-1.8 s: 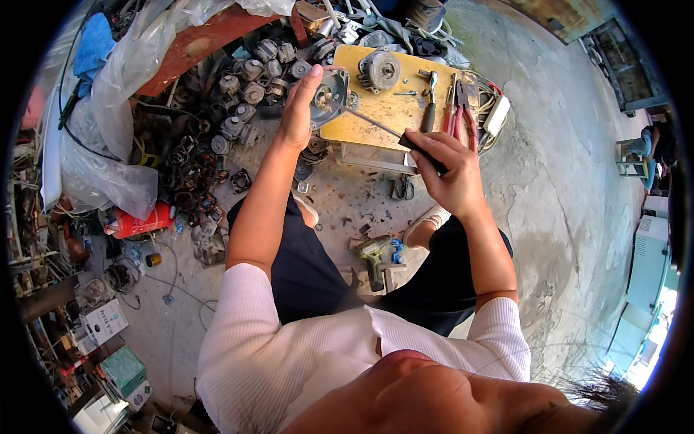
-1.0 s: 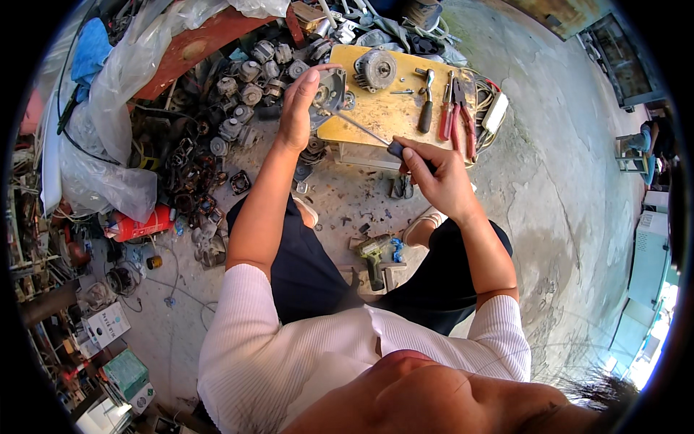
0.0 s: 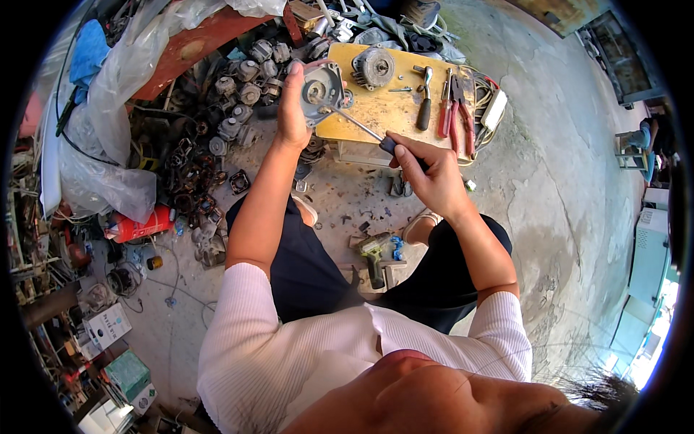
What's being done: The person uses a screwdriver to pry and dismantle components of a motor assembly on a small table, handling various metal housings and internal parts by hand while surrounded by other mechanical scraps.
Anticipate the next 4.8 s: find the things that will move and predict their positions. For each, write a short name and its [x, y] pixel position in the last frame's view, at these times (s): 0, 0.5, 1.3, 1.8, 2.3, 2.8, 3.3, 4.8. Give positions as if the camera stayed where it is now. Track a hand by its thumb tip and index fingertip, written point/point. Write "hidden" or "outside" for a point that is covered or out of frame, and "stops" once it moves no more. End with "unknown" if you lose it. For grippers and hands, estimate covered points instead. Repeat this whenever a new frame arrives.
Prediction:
black-handled screwdriver: [383, 141] [383, 139] [391, 140] [389, 138] [389, 137] [395, 140] [394, 142] [407, 139]
gray metal motor end cover: [319, 92] [321, 94] [326, 94] [323, 94] [329, 96] [337, 97] [338, 98] [345, 110]
left hand: [291, 65]/[331, 63] [298, 65]/[327, 68] [303, 67]/[338, 70] [301, 65]/[337, 70] [309, 68]/[341, 72] [330, 78]/[348, 77] [327, 76]/[349, 77] [342, 91]/[358, 87]
right hand: [399, 151]/[393, 136] [397, 153]/[390, 130] [409, 156]/[397, 134] [408, 154]/[395, 134] [408, 152]/[395, 133] [416, 154]/[405, 134] [412, 155]/[402, 136] [423, 150]/[414, 136]

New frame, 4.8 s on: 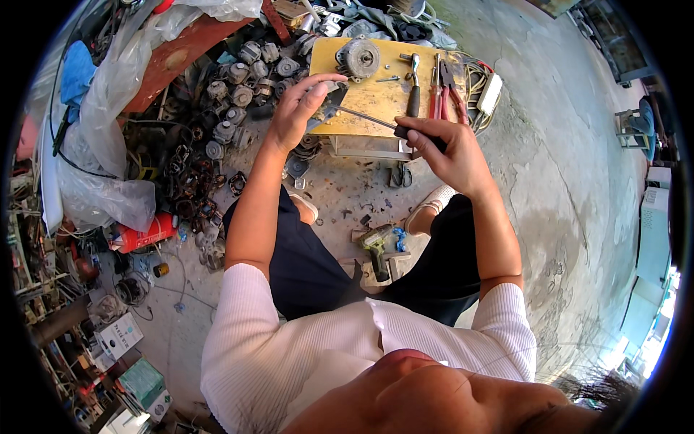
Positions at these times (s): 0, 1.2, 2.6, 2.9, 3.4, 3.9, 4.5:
black-handled screwdriver: [395, 128] [400, 127] [467, 69] [470, 69] [483, 59] [481, 58] [430, 83]
gray metal motor end cover: [327, 104] [332, 106] [296, 175] [295, 185] [308, 185] stops
ribbed metal motor end cover: [359, 58] [359, 58] [359, 58] [359, 58] [359, 58] [360, 55] [344, 60]
left hand: [323, 85]/[342, 81] [320, 92]/[340, 76] [288, 166]/[296, 178] [273, 169]/[283, 174] [280, 69]/[262, 59] [365, 77]/[344, 34] [324, 50]/[350, 54]
right hand: [412, 138]/[402, 125] [412, 133]/[402, 125] [486, 81]/[475, 72] [487, 81]/[475, 72] [480, 73]/[478, 64] [480, 67]/[474, 59] [426, 104]/[432, 83]

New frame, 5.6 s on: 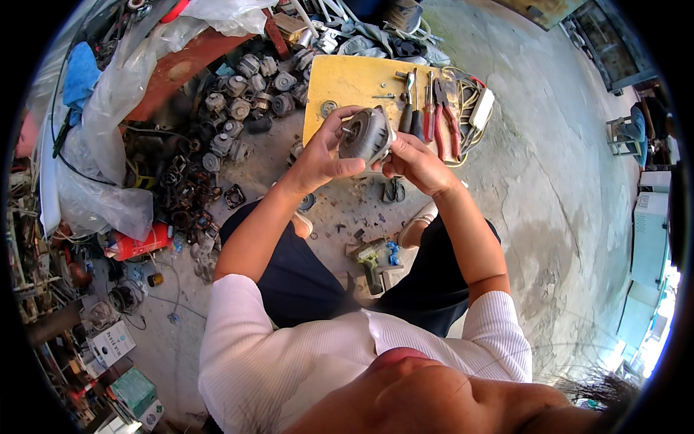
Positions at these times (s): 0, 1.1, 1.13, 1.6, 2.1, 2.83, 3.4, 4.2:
ribbed metal motor end cover: [365, 136] [367, 166] [368, 170] [371, 223] [366, 255] [338, 207] [318, 130] [221, 89]
cylindrical motor rotor with shaft: hidden [383, 164] [385, 168] [389, 212] [399, 206] [412, 199] [389, 177] outside
left hand: [363, 165]/[363, 110] [374, 200]/[384, 136] [374, 203]/[388, 141] [373, 246]/[394, 192] [371, 274]/[386, 227] [350, 232]/[344, 177] [345, 149]/[314, 109] [233, 73]/[219, 82]
right hand: [392, 132]/[364, 143] [377, 180]/[380, 155] [377, 182]/[378, 159] [375, 230]/[373, 220] [369, 259]/[368, 269] [396, 209]/[401, 197] [379, 192]/[388, 165] outside

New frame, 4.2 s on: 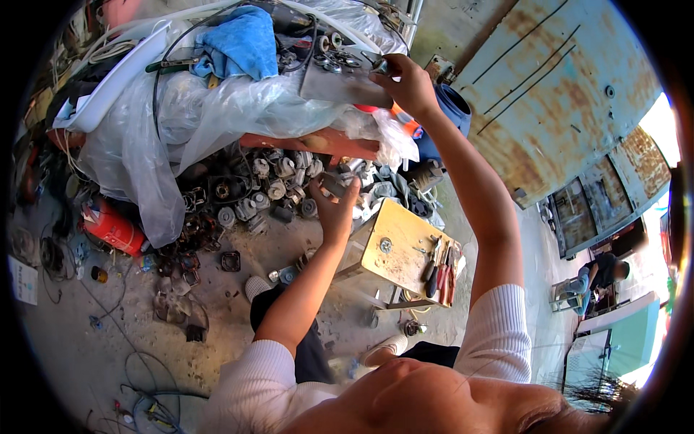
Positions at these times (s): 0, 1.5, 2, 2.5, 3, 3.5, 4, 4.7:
black-handled screwdriver: [437, 267] [437, 267] [435, 265] [445, 270] [468, 243] [428, 254] [418, 267] [407, 268]
ribbed metal motor end cover: [335, 186] [363, 200] [378, 206] [388, 212] [391, 217] [389, 222] [390, 220] [383, 223]
left hand: [356, 182]/[324, 174] [342, 179]/[371, 184] [360, 184]/[382, 194] [372, 189]/[393, 201] [372, 193]/[398, 207] [379, 196]/[399, 209] [381, 196]/[402, 199] [382, 207]/[394, 202]
right hand: [373, 78]/[387, 59] [458, 242]/[462, 237] [421, 282]/[437, 272] [446, 266]/[442, 275] [456, 254]/[449, 258] [434, 273]/[433, 264] [425, 283]/[430, 269] [416, 282]/[416, 271]

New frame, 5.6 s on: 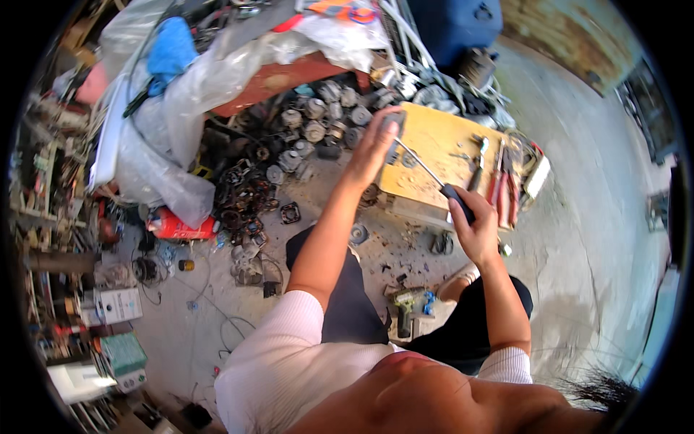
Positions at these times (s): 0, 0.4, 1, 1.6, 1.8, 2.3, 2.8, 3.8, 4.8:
black-handled screwdriver: [442, 187] [438, 189] [432, 193] [442, 190] [444, 191] [440, 193] [439, 197] [417, 196] [422, 195]
ribbed metal motor end cover: [394, 132] [388, 142] [385, 141] [386, 138] [387, 138] [393, 143] [392, 151] [382, 141] [389, 136]
left hand: [392, 124]/[401, 110] [387, 127]/[400, 112] [375, 122]/[400, 112] [363, 107]/[401, 110] [364, 107]/[401, 110] [385, 117]/[406, 114] [394, 129]/[407, 124] [377, 120]/[390, 110] [391, 114]/[402, 107]
right hand: [453, 202]/[453, 189] [451, 208]/[443, 191] [443, 211]/[436, 188] [451, 211]/[452, 186] [451, 213]/[453, 186] [450, 213]/[451, 189] [448, 215]/[447, 191] [421, 213]/[423, 192] [419, 207]/[427, 211]

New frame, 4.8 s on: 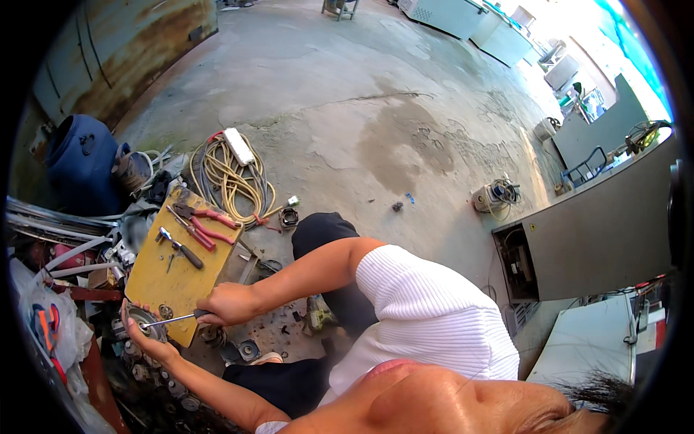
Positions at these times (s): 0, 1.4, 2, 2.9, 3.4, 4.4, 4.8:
black-handled screwdriver: [194, 315] [207, 303] [205, 332] [207, 336] [211, 339] [197, 323] [197, 322]
ribbed metal motor end cover: [145, 324] [151, 305] [156, 343] [159, 350] [158, 349] stops
left hand: [126, 320]/[125, 301] [137, 306]/[133, 285] [141, 344]/[134, 319] [146, 353]/[139, 328] [143, 355]/[137, 323] [129, 359]/[132, 320] [136, 354]/[133, 320]
right hand: [203, 322]/[210, 311] [209, 310]/[222, 308] [205, 333]/[229, 332] [207, 335]/[229, 335] [209, 338]/[231, 341] [200, 316]/[205, 329] [200, 313]/[207, 329]

